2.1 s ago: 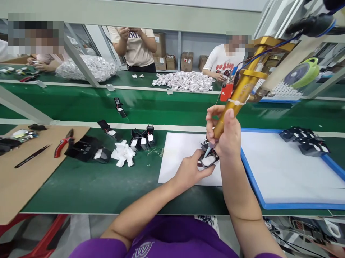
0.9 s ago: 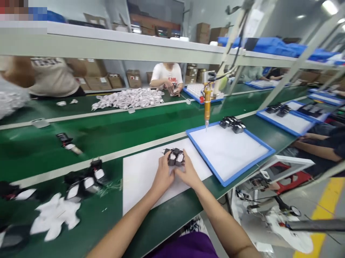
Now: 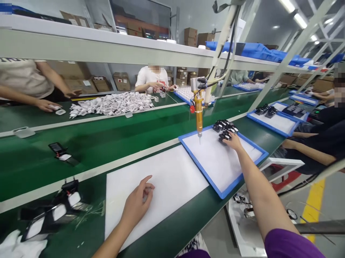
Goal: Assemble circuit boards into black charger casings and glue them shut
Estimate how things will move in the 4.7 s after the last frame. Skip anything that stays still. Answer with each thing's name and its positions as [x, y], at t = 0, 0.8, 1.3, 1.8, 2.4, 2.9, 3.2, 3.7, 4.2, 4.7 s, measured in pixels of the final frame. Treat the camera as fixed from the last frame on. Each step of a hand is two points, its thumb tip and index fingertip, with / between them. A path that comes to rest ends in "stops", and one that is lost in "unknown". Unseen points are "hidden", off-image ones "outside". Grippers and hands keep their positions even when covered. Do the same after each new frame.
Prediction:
gold glue dispenser: [198, 115] [191, 122] [182, 131] [160, 130] [151, 132] [151, 131] [146, 132] [147, 131] [161, 132] [163, 133]
bunch of black charger casings: [226, 134] [220, 143] [208, 161] stops
black charger casing: [61, 154] [57, 162] [82, 146] [127, 208] [122, 223] [117, 230] [123, 225] [126, 218] [119, 221] [119, 221]
black charger casing: [72, 195] [72, 195] [72, 195] [72, 195] [72, 195] [72, 195] [72, 195] [72, 195] [81, 200] [91, 205]
left hand: [151, 188]/[151, 177] [95, 170]/[82, 158] [110, 147]/[104, 145] [134, 215]/[146, 184] [151, 209]/[144, 195] [149, 211]/[145, 195] [158, 206]/[152, 196] [160, 200]/[152, 187] [96, 204]/[76, 181] [99, 214]/[97, 181]

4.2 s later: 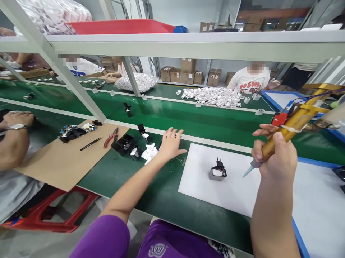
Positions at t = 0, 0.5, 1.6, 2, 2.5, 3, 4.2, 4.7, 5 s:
gold glue dispenser: [291, 126] [290, 128] [287, 126] [289, 128] [288, 125] [285, 125] [298, 129] [296, 128] [295, 128]
black charger casing: [218, 172] [218, 172] [218, 172] [218, 172] [218, 172] [218, 172] [230, 162] [245, 154] [245, 154]
black charger casing: [184, 146] [188, 149] [204, 175] [224, 183] [225, 182] [234, 181] [233, 173] [248, 162] [248, 162]
black charger casing: [128, 110] [128, 110] [128, 110] [128, 110] [128, 110] [128, 110] [128, 110] [128, 110] [191, 107]
left hand: [185, 151]/[183, 132] [187, 157]/[191, 138] [205, 184]/[201, 175] [225, 190]/[218, 177] [227, 189]/[220, 177] [239, 189]/[228, 177] [235, 182]/[231, 157] [224, 142]/[222, 127] [195, 110]/[190, 102]
right hand: [276, 132]/[264, 128] [275, 130]/[265, 128] [268, 130]/[252, 125] [266, 132]/[250, 137] [266, 132]/[247, 133] [263, 131]/[247, 140] [285, 134]/[268, 130] [281, 132]/[268, 130] [279, 130]/[268, 128]

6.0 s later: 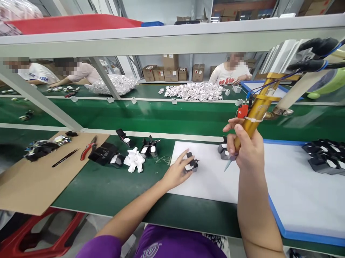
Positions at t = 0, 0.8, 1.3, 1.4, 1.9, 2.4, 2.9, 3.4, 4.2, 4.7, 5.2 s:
gold glue dispenser: [254, 117] [241, 116] [238, 113] [236, 113] [236, 116] [258, 118] [261, 124] [262, 121] [260, 124] [260, 118] [238, 114]
black charger casing: [191, 164] [198, 174] [200, 173] [202, 172] [208, 173] [231, 167] [235, 166] stops
black charger casing: [153, 148] [153, 148] [153, 148] [153, 148] [153, 148] [153, 148] [153, 148] [157, 148] [169, 147] [182, 165] [197, 170]
left hand: [191, 172]/[195, 159] [204, 182]/[202, 167] [206, 180]/[203, 170] [209, 180]/[205, 172] [214, 182]/[208, 169] [234, 175]/[232, 162] [179, 155]/[179, 135] [157, 155]/[164, 134] [173, 153]/[176, 138] [185, 173]/[187, 158] [202, 178]/[201, 165]
right hand: [236, 124]/[231, 122] [221, 124]/[213, 132] [220, 122]/[208, 125] [217, 122]/[206, 125] [226, 126]/[211, 122] [257, 123]/[240, 123] [252, 125]/[241, 126] [248, 125]/[239, 125] [246, 126]/[239, 126] [244, 126]/[234, 123] [217, 123]/[209, 125]

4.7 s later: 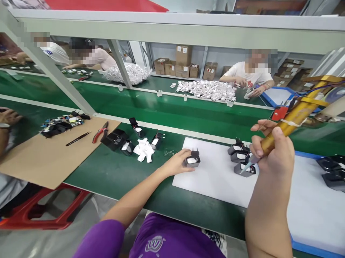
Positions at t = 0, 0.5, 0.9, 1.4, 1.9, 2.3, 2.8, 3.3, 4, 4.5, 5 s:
gold glue dispenser: [294, 120] [275, 112] [276, 114] [274, 110] [280, 113] [330, 137] [336, 116] stops
black charger casing: [236, 149] [236, 149] [236, 149] [236, 149] [236, 149] [236, 149] [241, 143] [232, 147] [224, 144] [213, 144] [214, 142]
black charger casing: [240, 157] [240, 157] [240, 157] [240, 157] [240, 157] [240, 157] [240, 157] [239, 154] [234, 150] [232, 150] [285, 188]
black charger casing: [244, 169] [244, 169] [244, 169] [244, 169] [244, 169] [244, 169] [244, 169] [250, 161] [246, 154] [239, 151] [283, 195]
black charger casing: [192, 160] [212, 166] [213, 169] [224, 169] [222, 167] [252, 178] [251, 175] [261, 168] [256, 155] [248, 150] [278, 200]
left hand: [194, 168]/[197, 154] [213, 175]/[213, 162] [215, 177]/[214, 164] [223, 178]/[222, 167] [223, 177]/[222, 164] [247, 186]/[248, 173] [237, 145]/[236, 138] [233, 157]/[227, 141] [225, 151]/[221, 142] [212, 149]/[210, 142] [214, 148]/[209, 140]
right hand: [276, 127]/[261, 123] [250, 120]/[238, 121] [256, 118]/[243, 128] [253, 116]/[237, 121] [272, 122]/[249, 121] [304, 143]/[307, 140] [248, 184]/[263, 174] [251, 172]/[262, 160] [232, 156]/[256, 146] [230, 153]/[251, 145] [271, 197]/[301, 180]

